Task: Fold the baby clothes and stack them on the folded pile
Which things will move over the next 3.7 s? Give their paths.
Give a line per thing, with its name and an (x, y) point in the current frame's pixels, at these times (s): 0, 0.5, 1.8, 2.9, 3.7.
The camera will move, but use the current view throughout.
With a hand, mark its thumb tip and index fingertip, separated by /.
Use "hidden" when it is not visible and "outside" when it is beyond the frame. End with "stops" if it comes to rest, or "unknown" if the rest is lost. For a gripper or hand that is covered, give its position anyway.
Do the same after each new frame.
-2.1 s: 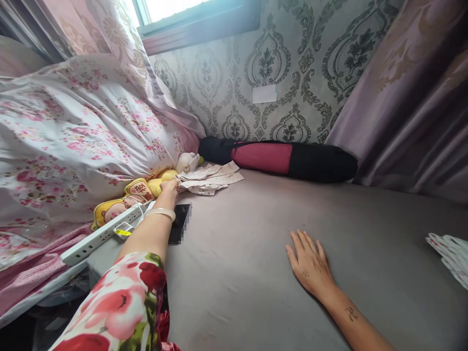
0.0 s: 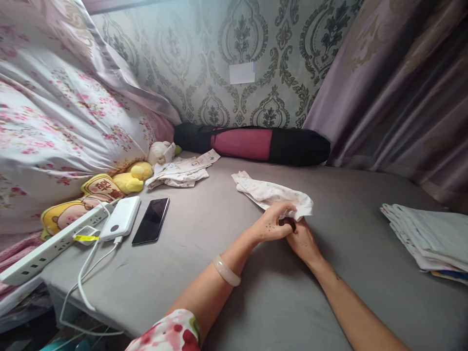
white patterned long-sleeved baby shirt: (274, 195) (272, 195) (282, 212) (290, 221) (290, 199)
left hand: (292, 227)/(298, 212) (273, 212)/(281, 208) (257, 189)/(253, 190) (270, 201)/(265, 200) (253, 169)/(245, 170)
right hand: (286, 222)/(281, 216) (285, 221)/(280, 211) (311, 207)/(313, 217) (314, 217)/(316, 214) (359, 189)/(340, 186)

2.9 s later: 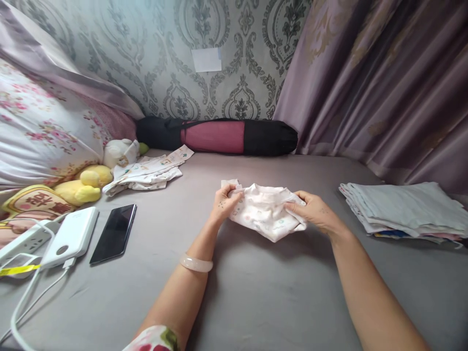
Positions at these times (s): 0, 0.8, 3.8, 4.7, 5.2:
white patterned long-sleeved baby shirt: (265, 210) (258, 189) (262, 188) (262, 173) (275, 191)
left hand: (245, 193)/(240, 193) (219, 163)/(214, 165) (235, 122)/(223, 124) (219, 124)/(217, 129) (188, 140)/(189, 125)
right hand: (285, 203)/(287, 200) (316, 173)/(302, 172) (321, 135)/(322, 143) (322, 130)/(316, 130) (402, 146)/(391, 130)

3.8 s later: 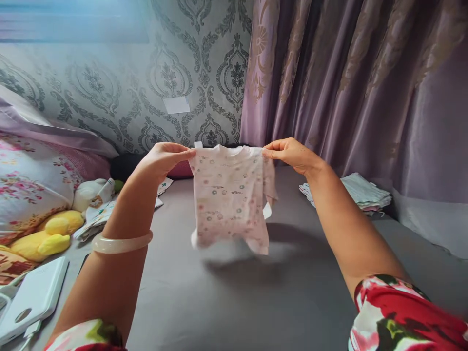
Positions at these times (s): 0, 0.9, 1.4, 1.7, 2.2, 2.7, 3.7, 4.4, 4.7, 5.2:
white patterned long-sleeved baby shirt: (230, 197) (231, 186) (231, 194) (231, 226) (233, 243) (232, 238) (233, 237) (235, 236) stops
left hand: (201, 153)/(194, 155) (190, 155)/(190, 159) (167, 171)/(167, 161) (175, 172)/(175, 169) (205, 201)/(206, 200) (207, 200)/(208, 201) (220, 198)/(219, 199) (222, 200)/(219, 196) (245, 207)/(247, 203) (256, 212)/(256, 204)
right hand: (258, 154)/(263, 159) (262, 150)/(262, 150) (288, 157)/(286, 148) (272, 162)/(272, 160) (253, 197)/(254, 196) (251, 197)/(252, 197) (241, 197)/(241, 196) (266, 199)/(265, 196) (278, 223)/(283, 217) (275, 208)/(266, 203)

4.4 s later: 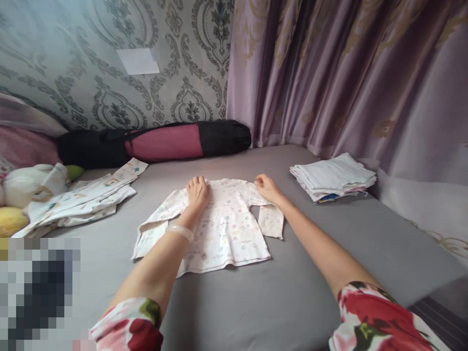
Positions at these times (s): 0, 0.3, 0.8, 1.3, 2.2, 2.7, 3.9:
left hand: (207, 186)/(204, 181) (233, 192)/(235, 187) (245, 197)/(245, 188) (241, 199)/(244, 188) (249, 198)/(247, 188) (252, 195)/(248, 186) (265, 250)/(264, 257)
right hand: (256, 182)/(254, 179) (268, 207)/(272, 201) (266, 194)/(256, 189) (263, 209)/(263, 205) (300, 186)/(297, 180) (297, 196)/(288, 195) (257, 201)/(253, 203)

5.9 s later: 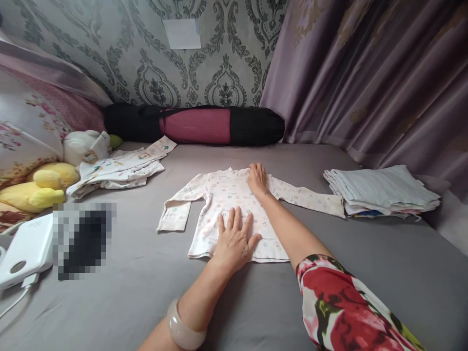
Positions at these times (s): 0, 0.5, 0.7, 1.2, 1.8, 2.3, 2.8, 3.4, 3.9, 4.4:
left hand: (259, 236)/(251, 215) (265, 241)/(250, 215) (261, 238)/(250, 215) (257, 252)/(250, 234) (179, 203)/(174, 198) (181, 203)/(177, 199) unknown
right hand: (254, 173)/(250, 168) (249, 187)/(255, 176) (250, 188)/(255, 179) (224, 185)/(228, 175) (224, 183)/(227, 175) (210, 188)/(212, 179) stops

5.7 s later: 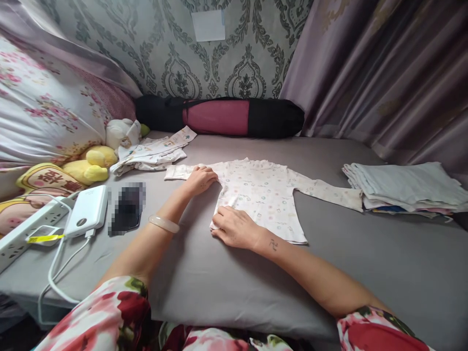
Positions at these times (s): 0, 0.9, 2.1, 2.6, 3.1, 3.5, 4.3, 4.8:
left hand: (216, 179)/(218, 182) (246, 201)/(246, 188) (256, 169)/(251, 163) (255, 171)/(251, 164) stops
right hand: (212, 233)/(217, 228) (253, 208)/(254, 193) (263, 172)/(267, 164) (269, 181)/(268, 172) (303, 171)/(300, 170) (340, 182)/(351, 178) (327, 185)/(330, 177) (320, 182)/(316, 181)

